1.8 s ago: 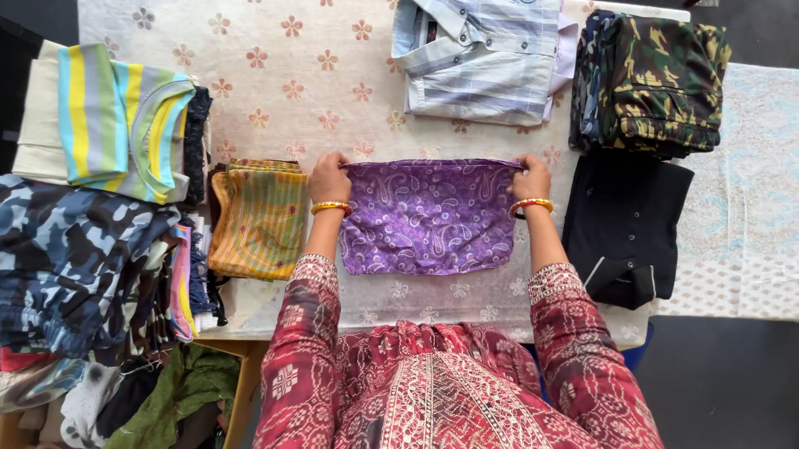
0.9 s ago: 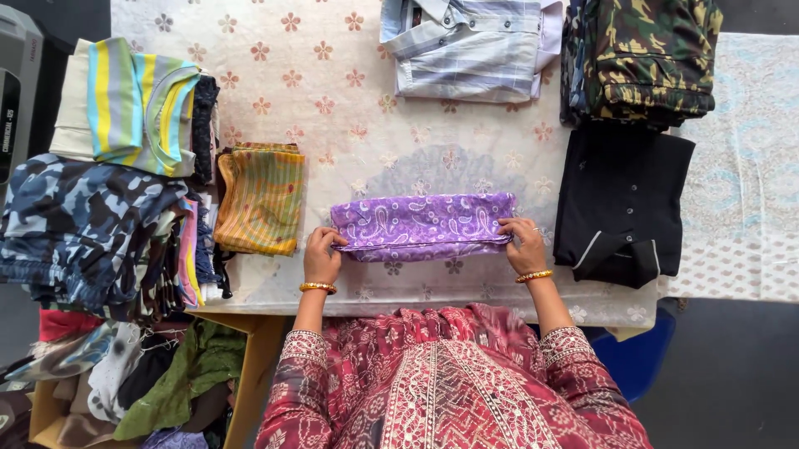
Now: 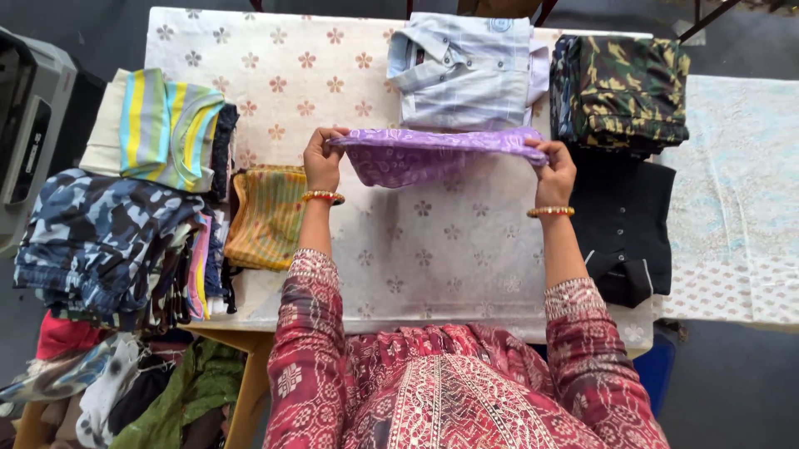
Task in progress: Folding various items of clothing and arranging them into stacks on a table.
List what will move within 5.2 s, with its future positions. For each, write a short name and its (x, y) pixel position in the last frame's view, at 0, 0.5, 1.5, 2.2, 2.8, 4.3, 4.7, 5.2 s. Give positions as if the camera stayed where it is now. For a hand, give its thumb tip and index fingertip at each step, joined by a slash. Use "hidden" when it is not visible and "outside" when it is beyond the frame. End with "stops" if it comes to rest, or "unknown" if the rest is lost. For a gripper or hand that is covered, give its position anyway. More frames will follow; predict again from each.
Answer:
purple paisley cloth: (431, 152) (456, 222) (443, 232) (440, 227) (442, 231) (410, 229) (398, 227) (400, 226)
left hand: (344, 142)/(341, 139) (360, 257)/(367, 249) (374, 223)/(365, 224) (368, 206)/(360, 208) (426, 237)/(424, 210) (402, 229)/(407, 222) (380, 235)/(375, 220) (409, 241)/(409, 219)
right hand: (532, 156)/(537, 150) (531, 263)/(525, 253) (519, 243)/(519, 237) (516, 218)/(521, 217) (441, 241)/(444, 213) (432, 237)/(441, 223) (407, 258)/(411, 229) (411, 247)/(404, 224)

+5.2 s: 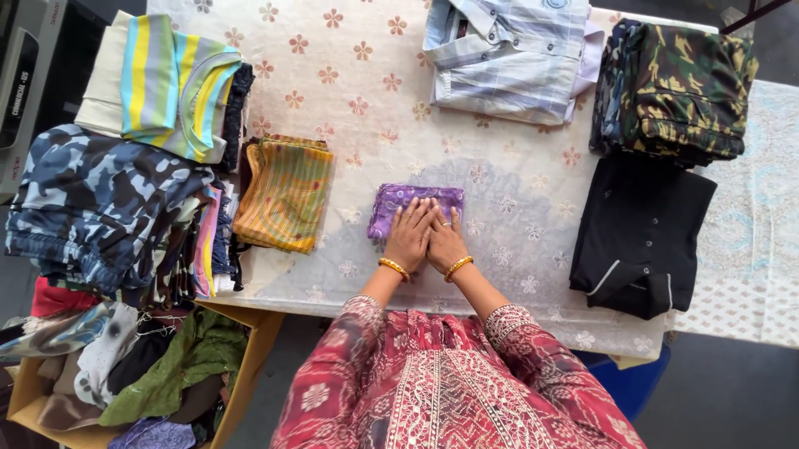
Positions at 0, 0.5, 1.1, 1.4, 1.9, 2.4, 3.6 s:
purple paisley cloth: (417, 208) (423, 206) (413, 209) (406, 211) (347, 217) (289, 200) (287, 183)
left hand: (427, 226)/(429, 202) (409, 216)/(406, 186) (411, 252)/(407, 209) (390, 229)/(395, 207) (321, 234)/(325, 230) (275, 233)/(252, 223) (312, 218)/(272, 183)
right hand: (425, 230)/(422, 205) (435, 229)/(438, 199) (455, 228)/(438, 215) (440, 212)/(433, 211) (366, 176)/(372, 168) (294, 162)/(294, 150) (372, 206)/(369, 173)

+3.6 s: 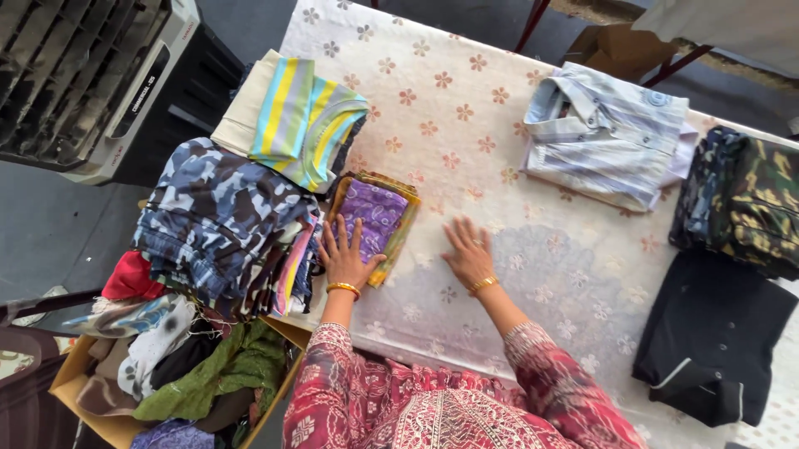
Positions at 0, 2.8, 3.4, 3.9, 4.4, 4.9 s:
green scarf with purple ends: (222, 374) (222, 374) (231, 380) (239, 385) (443, 354) (482, 339)
right hand: (442, 254)/(446, 223) (524, 310)/(532, 298) (534, 305)/(536, 299) (539, 305)/(539, 302) (506, 407)/(506, 366) outside/(557, 391)

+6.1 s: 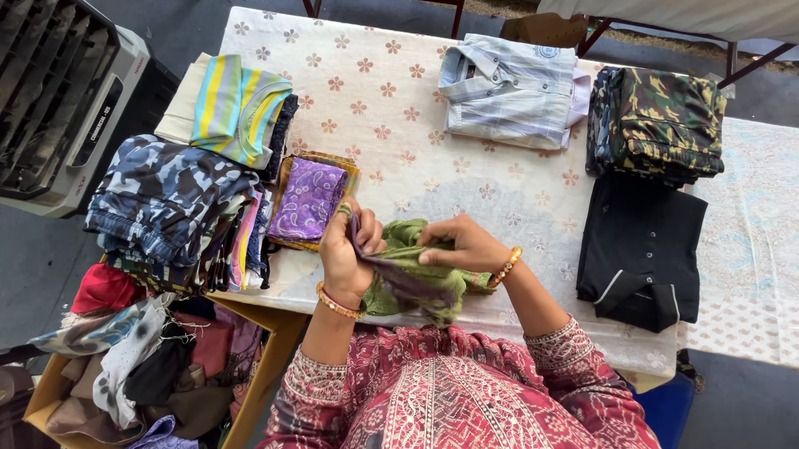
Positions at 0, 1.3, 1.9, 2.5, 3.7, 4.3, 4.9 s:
green scarf with purple ends: (415, 272) (421, 231) (443, 225) (378, 207) (427, 221) (464, 241) (443, 233)
left hand: (346, 210)/(355, 220) (241, 176)/(254, 189) (448, 270)/(452, 244) (276, 183)/(274, 169) (289, 140)/(299, 149) (386, 161)/(383, 130) (403, 236)/(408, 232)
right hand: (422, 255)/(424, 244) (528, 216)/(523, 209) (476, 262)/(481, 253) (493, 246)/(498, 237) (623, 205)/(616, 194) (640, 235)/(637, 223) (487, 250)/(489, 247)

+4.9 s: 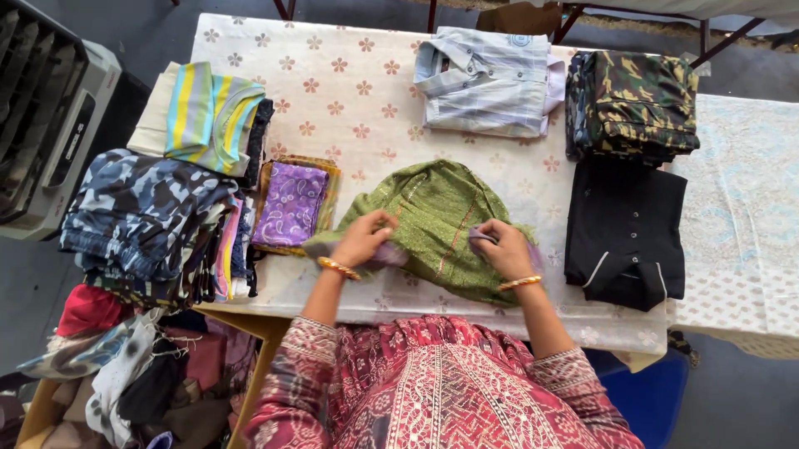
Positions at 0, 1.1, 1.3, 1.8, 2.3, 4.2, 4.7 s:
green scarf with purple ends: (431, 224) (433, 219) (433, 216) (432, 222) (443, 226) (613, 243) (566, 226)
left hand: (389, 231)/(393, 226) (415, 275)/(410, 271) (410, 259)/(421, 250) (479, 238)/(467, 229) (483, 246)/(471, 247) (399, 235)/(405, 224) (386, 216)/(393, 206)
right hand: (474, 238)/(475, 235) (469, 258)/(471, 252) (469, 262)/(464, 259) (472, 253)/(475, 229) (518, 280)/(504, 273) unknown

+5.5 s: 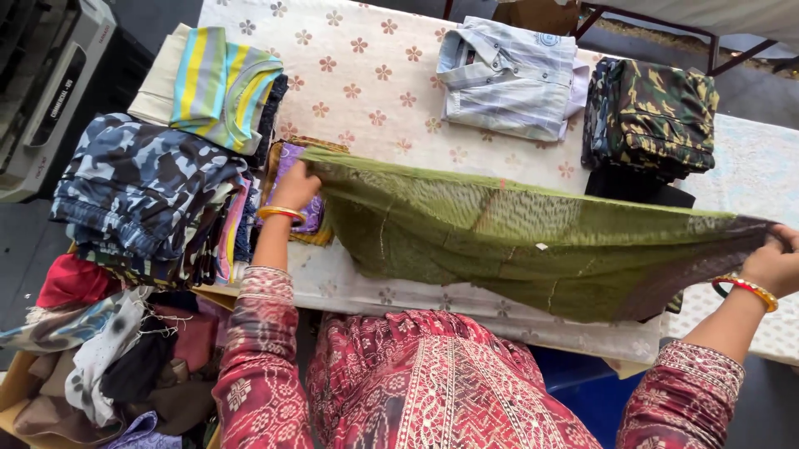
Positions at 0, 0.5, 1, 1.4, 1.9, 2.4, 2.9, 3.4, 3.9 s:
green scarf with purple ends: (518, 234) (515, 243) (496, 238) (496, 241) (500, 253) (469, 217) (469, 222) (475, 224) (503, 253)
left hand: (317, 187)/(314, 174) (315, 171)/(320, 166) (291, 154)/(284, 157) (265, 154)/(260, 156) (229, 186)/(224, 187) (318, 125)/(309, 129) (472, 223)/(467, 216) (479, 228)/(485, 230) (485, 187)/(483, 186)
right hand: (775, 236)/(777, 227) (747, 245)/(754, 237) (737, 232)/(746, 224) (752, 243)/(758, 239) outside (682, 178)/(691, 180) (487, 229)/(488, 222) (489, 253)/(492, 242) (526, 313)/(526, 305)

